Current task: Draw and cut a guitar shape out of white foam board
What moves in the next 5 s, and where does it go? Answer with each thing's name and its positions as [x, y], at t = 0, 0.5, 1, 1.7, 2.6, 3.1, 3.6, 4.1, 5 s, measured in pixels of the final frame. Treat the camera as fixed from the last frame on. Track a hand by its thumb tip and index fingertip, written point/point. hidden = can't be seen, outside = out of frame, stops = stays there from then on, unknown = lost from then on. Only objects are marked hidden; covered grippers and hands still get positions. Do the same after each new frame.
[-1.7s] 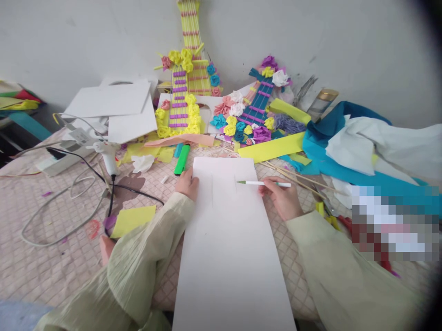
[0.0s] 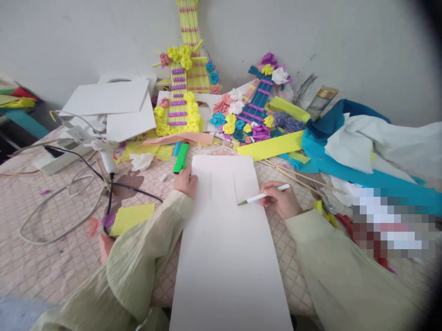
white foam board: [227, 225] [230, 223] [231, 224] [232, 222] [237, 220] [236, 219] [237, 219] [236, 219] [239, 217]
white pen with green tip: [263, 195] [265, 195] [241, 207] [273, 195] [240, 215] [232, 231] [237, 221] [240, 213] [245, 223]
left hand: [194, 178]/[199, 174] [192, 176]/[196, 170] [193, 176]/[197, 170] [191, 173]/[194, 166] [194, 175]/[192, 161] stops
right hand: [264, 191]/[263, 193] [269, 193]/[266, 192] [244, 209]/[241, 208] [278, 197]/[276, 195] [244, 220]/[238, 213] [237, 234]/[231, 231] [242, 226]/[234, 224] [244, 219]/[238, 214] [251, 222]/[245, 222]

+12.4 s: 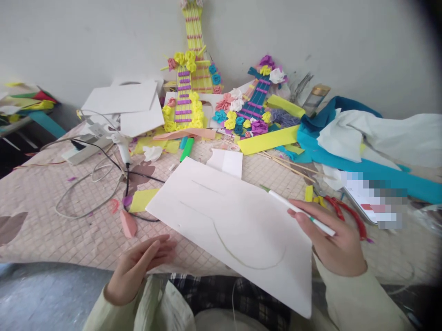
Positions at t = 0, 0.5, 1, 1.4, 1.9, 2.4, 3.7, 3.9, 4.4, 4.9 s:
white foam board: [233, 222] [233, 220] [233, 219] [231, 219] [229, 218] [228, 217] [231, 218] [229, 225] [228, 220] [228, 182]
white pen with green tip: [298, 211] [249, 213] [249, 208] [248, 212] [264, 209] [276, 210] [332, 210] [313, 204] [305, 219] [326, 212]
left hand: [161, 242]/[168, 233] [192, 247]/[202, 234] [192, 244]/[200, 235] [192, 244]/[200, 235] [192, 244]/[199, 235] [192, 244]/[200, 235] [175, 253]/[180, 244] [176, 255]/[171, 228] [180, 190]/[183, 181] unknown
right hand: [296, 218]/[290, 205] [255, 220]/[244, 208] [255, 216]/[245, 204] [253, 220]/[243, 205] [267, 216]/[259, 202] [278, 217]/[271, 203] [329, 215]/[323, 197] [304, 212]/[295, 202] [300, 233]/[287, 219] [329, 223]/[314, 205]

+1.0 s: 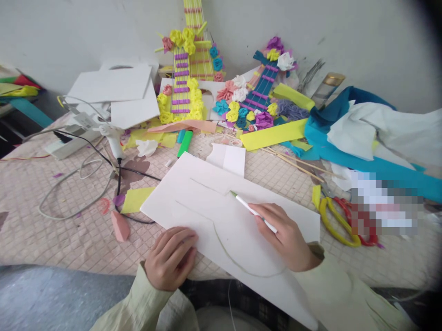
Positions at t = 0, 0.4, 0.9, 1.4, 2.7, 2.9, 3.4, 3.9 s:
white foam board: [234, 222] [232, 222] [230, 221] [230, 220] [233, 221] [231, 228] [230, 224] [230, 182]
white pen with green tip: [253, 211] [252, 217] [270, 213] [283, 215] [347, 216] [324, 208] [316, 225] [341, 219]
left hand: [190, 249]/[198, 241] [190, 250]/[199, 241] [190, 249]/[198, 241] [190, 249]/[198, 241] [171, 261]/[177, 251] [172, 262]/[166, 233] [176, 191]/[179, 180] unknown
right hand: [259, 221]/[248, 208] [257, 226]/[246, 209] [274, 222]/[265, 206] [286, 223]/[278, 207] [343, 222]/[336, 201] [314, 217]/[303, 205] [310, 241]/[295, 224] [345, 232]/[326, 210]

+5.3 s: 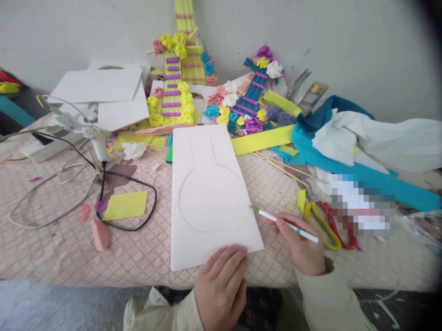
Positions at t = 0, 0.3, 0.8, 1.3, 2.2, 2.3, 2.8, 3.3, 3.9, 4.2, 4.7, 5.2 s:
white pen with green tip: [284, 223] [284, 224] [285, 227] [283, 240] [278, 249] [277, 252] [274, 252] [246, 265] [220, 265] [221, 264] [241, 266] [280, 259]
left hand: [240, 281]/[252, 261] [241, 281]/[253, 262] [241, 280]/[253, 262] [241, 280]/[253, 263] [241, 281]/[253, 262] [241, 280]/[253, 262] [242, 280]/[254, 263] [244, 287]/[250, 266] [245, 294]/[250, 272] [245, 293]/[251, 273] [244, 290]/[248, 269] [239, 283]/[252, 263]
right hand: [279, 220]/[277, 218] [278, 219]/[276, 216] [277, 221]/[276, 221] [277, 236]/[274, 232] [273, 248]/[270, 241] [271, 250]/[267, 242] [269, 254]/[266, 244] [246, 264]/[240, 257] [220, 265]/[212, 258] [221, 262]/[213, 256] [238, 263]/[232, 258] [272, 256]/[270, 248]

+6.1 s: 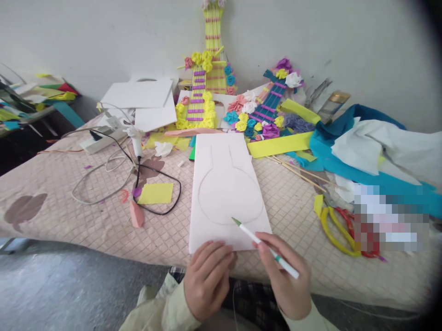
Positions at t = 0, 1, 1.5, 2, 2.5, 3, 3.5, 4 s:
white pen with green tip: [265, 247] [251, 254] [273, 255] [278, 255] [241, 250] [256, 253] [283, 227] [307, 249]
left hand: [222, 273]/[236, 259] [214, 266]/[226, 256] [213, 266]/[226, 258] [214, 265]/[227, 257] [214, 266]/[227, 258] [215, 266]/[227, 258] [185, 237]/[185, 215] [174, 230]/[174, 211]
right hand: [262, 248]/[259, 237] [250, 256]/[247, 250] [271, 255]/[270, 250] [275, 255]/[273, 250] [241, 251]/[237, 246] [255, 255]/[253, 249] [287, 224]/[281, 222] [311, 243]/[304, 242]

